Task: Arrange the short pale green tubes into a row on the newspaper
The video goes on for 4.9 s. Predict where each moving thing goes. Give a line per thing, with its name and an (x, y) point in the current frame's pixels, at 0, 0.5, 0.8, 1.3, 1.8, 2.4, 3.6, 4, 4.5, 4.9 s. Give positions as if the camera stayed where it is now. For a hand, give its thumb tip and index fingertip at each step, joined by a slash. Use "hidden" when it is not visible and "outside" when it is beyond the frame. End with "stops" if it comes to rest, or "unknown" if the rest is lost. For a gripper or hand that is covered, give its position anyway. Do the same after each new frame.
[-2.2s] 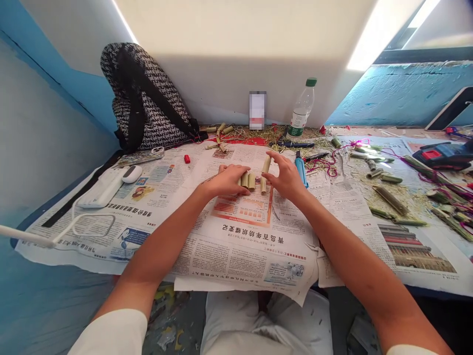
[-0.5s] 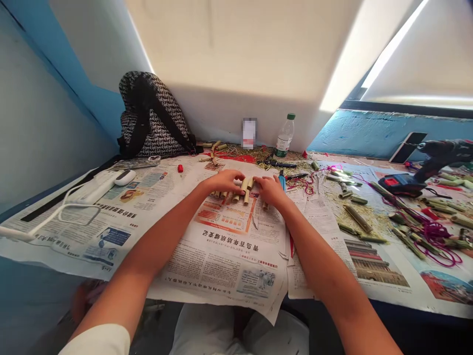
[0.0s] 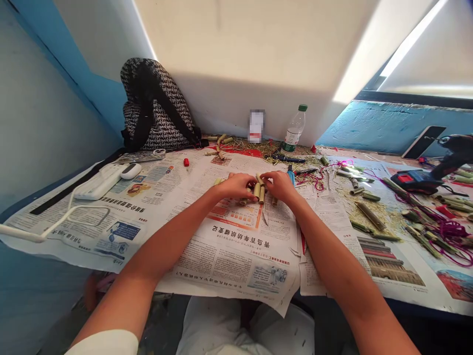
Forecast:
pale green tube: (262, 194) (261, 194) (261, 195) (261, 195) (258, 194) (247, 198) (247, 203) stops
pale green tube: (256, 189) (256, 189) (256, 188) (252, 187) (249, 185) (247, 181) (265, 182) stops
left hand: (257, 200)/(258, 188) (257, 200)/(257, 185) (257, 200)/(255, 186) (260, 189)/(260, 187) (257, 197)/(254, 187) (254, 188)/(250, 176) (251, 189)/(259, 183) (254, 193)/(260, 185) (249, 197)/(255, 175) (252, 198)/(259, 175)
right hand: (265, 179)/(260, 178) (262, 180)/(258, 176) (264, 181)/(258, 176) (271, 180)/(267, 180) (257, 192)/(261, 187) (259, 187)/(263, 188) (270, 174)/(270, 179) (270, 181)/(265, 177) (267, 186)/(267, 180) (265, 176)/(265, 172)

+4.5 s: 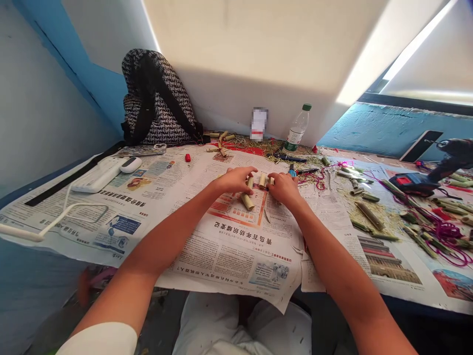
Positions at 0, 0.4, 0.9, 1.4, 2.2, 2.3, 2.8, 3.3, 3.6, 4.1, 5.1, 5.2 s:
pale green tube: (268, 182) (267, 183) hidden hidden hidden hidden hidden hidden hidden hidden (254, 185) (255, 186)
left hand: (252, 195)/(257, 172) (255, 196)/(261, 173) (257, 187)/(258, 175) (251, 182)/(255, 178) (248, 181)/(255, 170) (248, 180)/(255, 170) (249, 180)/(253, 169) (255, 189)/(259, 174) (255, 189)/(258, 174) (257, 185)/(256, 177) (248, 181)/(243, 179) (247, 179)/(242, 178)
right hand: (269, 184)/(269, 178) (268, 174)/(268, 170) (258, 181)/(254, 176) (264, 183)/(256, 179) (266, 184)/(255, 177) (266, 184)/(255, 176) (268, 182)/(258, 171) (265, 185)/(257, 178) (266, 185)/(257, 178) (275, 177)/(268, 172) (250, 187)/(255, 181) (249, 192)/(255, 181)

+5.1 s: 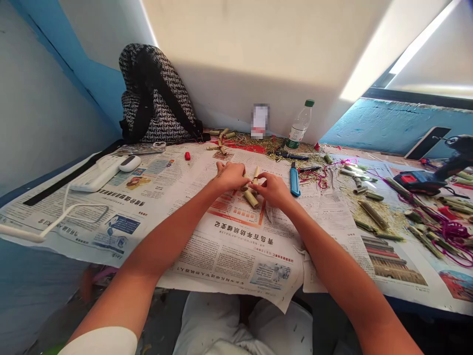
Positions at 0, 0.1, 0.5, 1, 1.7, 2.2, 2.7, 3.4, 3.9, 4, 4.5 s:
left hand: (249, 179)/(243, 178) (247, 178)/(243, 176) (247, 177)/(243, 176) (250, 180)/(246, 175) (252, 182)/(245, 177) (252, 181)/(250, 179) (258, 182)/(250, 181) (228, 154)/(232, 154) (222, 185)/(224, 174) stops
right hand: (251, 186)/(256, 180) (250, 191)/(256, 179) (253, 192)/(255, 179) (251, 191)/(252, 180) (254, 193)/(256, 178) (255, 184)/(260, 185) (262, 181)/(262, 182) (269, 172)/(265, 176) (279, 169)/(276, 172) (279, 169)/(276, 172) (275, 170)/(272, 173)

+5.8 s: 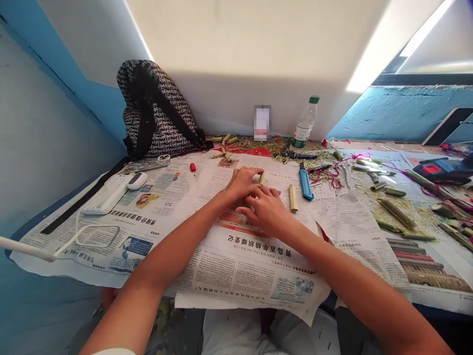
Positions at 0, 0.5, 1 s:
left hand: (262, 184)/(264, 173) (259, 188)/(257, 178) (250, 183)/(255, 176)
right hand: (238, 208)/(246, 206) (279, 173)/(277, 177) (271, 185)/(270, 191)

